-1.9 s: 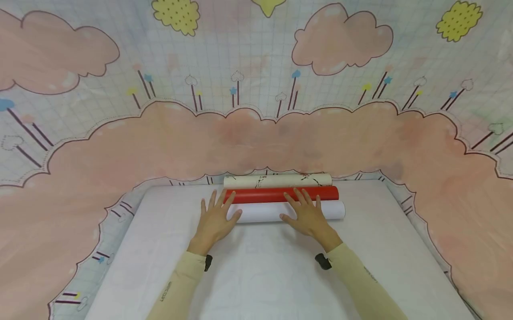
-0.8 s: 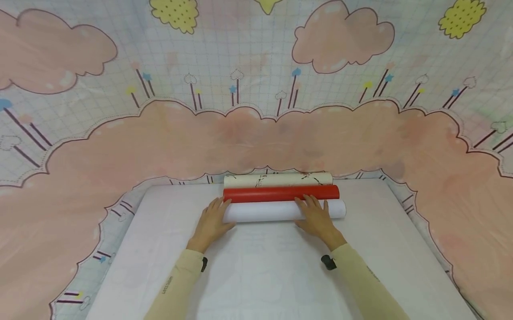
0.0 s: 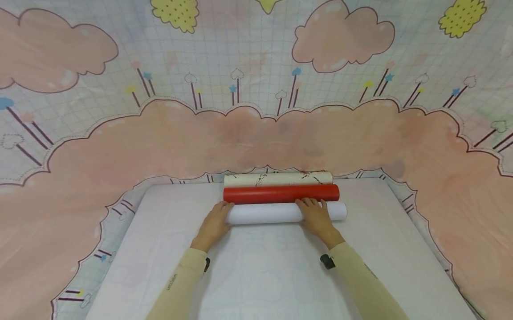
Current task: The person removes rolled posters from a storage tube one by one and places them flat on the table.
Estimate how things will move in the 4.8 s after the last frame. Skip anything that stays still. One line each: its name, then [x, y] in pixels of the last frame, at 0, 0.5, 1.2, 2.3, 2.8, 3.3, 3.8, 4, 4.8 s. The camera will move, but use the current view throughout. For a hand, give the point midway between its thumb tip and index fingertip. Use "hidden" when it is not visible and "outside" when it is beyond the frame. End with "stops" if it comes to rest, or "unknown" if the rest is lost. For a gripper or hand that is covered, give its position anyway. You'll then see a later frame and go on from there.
white storage tube: [285, 212] [288, 218] [289, 224] stops
left hand: [226, 215] [228, 221] [229, 226] [221, 228] stops
right hand: [293, 212] [296, 217] [296, 223] [283, 224] unknown

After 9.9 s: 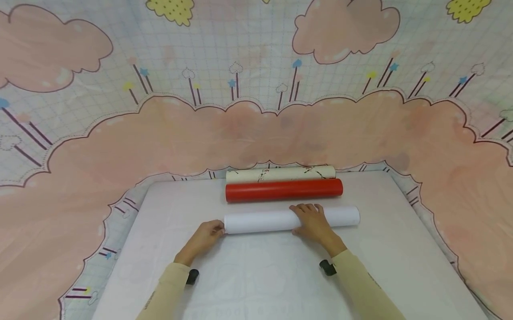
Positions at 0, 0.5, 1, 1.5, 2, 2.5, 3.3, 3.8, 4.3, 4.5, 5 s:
white storage tube: [293, 220] [293, 220] [293, 220] [293, 221] [299, 220] [304, 217] [313, 218] [320, 218] [325, 217] [329, 218] [335, 217]
left hand: [220, 231] [222, 226] [211, 223] [213, 222] [213, 220] [210, 220] [201, 220] [196, 220] [190, 221] [187, 221] [180, 223]
right hand: [286, 219] [285, 219] [286, 219] [286, 219] [291, 218] [298, 217] [305, 218] [312, 218] [317, 217] [320, 217] [326, 217]

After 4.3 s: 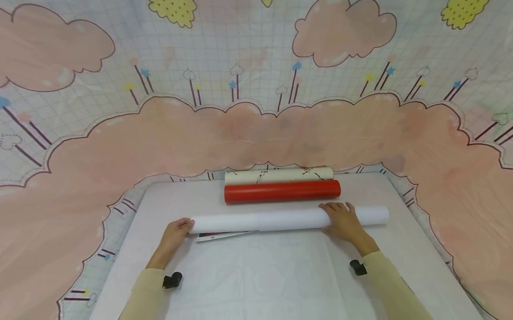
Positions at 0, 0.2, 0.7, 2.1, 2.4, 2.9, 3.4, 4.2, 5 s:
white storage tube: [324, 218] [327, 218] [334, 218] [346, 207] [345, 204] stops
white-backed photo poster: [228, 223] [227, 224] [225, 224] [216, 230] [216, 230] [216, 230] [217, 230] [228, 228] [248, 237]
left hand: [189, 222] [186, 222] [178, 224] [164, 230] [164, 230] [164, 230] [165, 230] [175, 223] [193, 230]
right hand: [315, 218] [318, 218] [324, 218] [336, 207] [336, 204] [341, 203] [337, 205] [294, 217] [293, 221]

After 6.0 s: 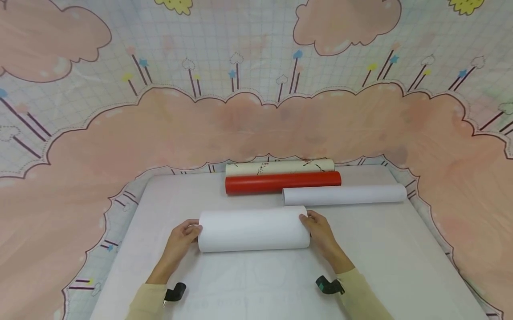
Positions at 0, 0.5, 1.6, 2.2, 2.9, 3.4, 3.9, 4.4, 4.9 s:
white-backed photo poster: [254, 229] [254, 227] [254, 230] [254, 231] [255, 226] [255, 231] [253, 235] [255, 241] [256, 240]
left hand: [197, 224] [197, 223] [202, 238] [204, 231] [204, 230] [205, 225] [201, 228] [203, 231] [200, 227]
right hand: [295, 213] [295, 214] [296, 233] [296, 227] [295, 221] [296, 218] [292, 228] [291, 226] [290, 221]

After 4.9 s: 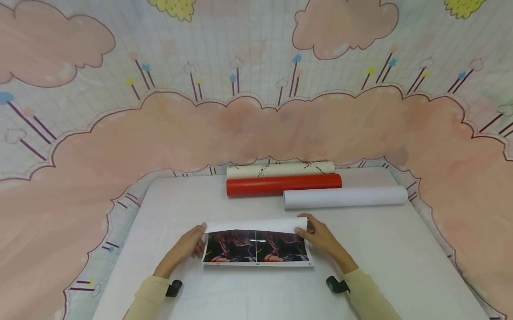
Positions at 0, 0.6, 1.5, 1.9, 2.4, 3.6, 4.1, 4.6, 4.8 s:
white-backed photo poster: [256, 242] [256, 234] [256, 235] [256, 238] [257, 241] [253, 233] [247, 236] [253, 245] [247, 252]
left hand: [201, 229] [204, 239] [222, 242] [225, 243] [225, 251] [195, 233] [192, 235] [200, 227] [205, 225]
right hand: [291, 223] [290, 216] [290, 216] [294, 219] [298, 223] [296, 225] [290, 235] [286, 234] [280, 235]

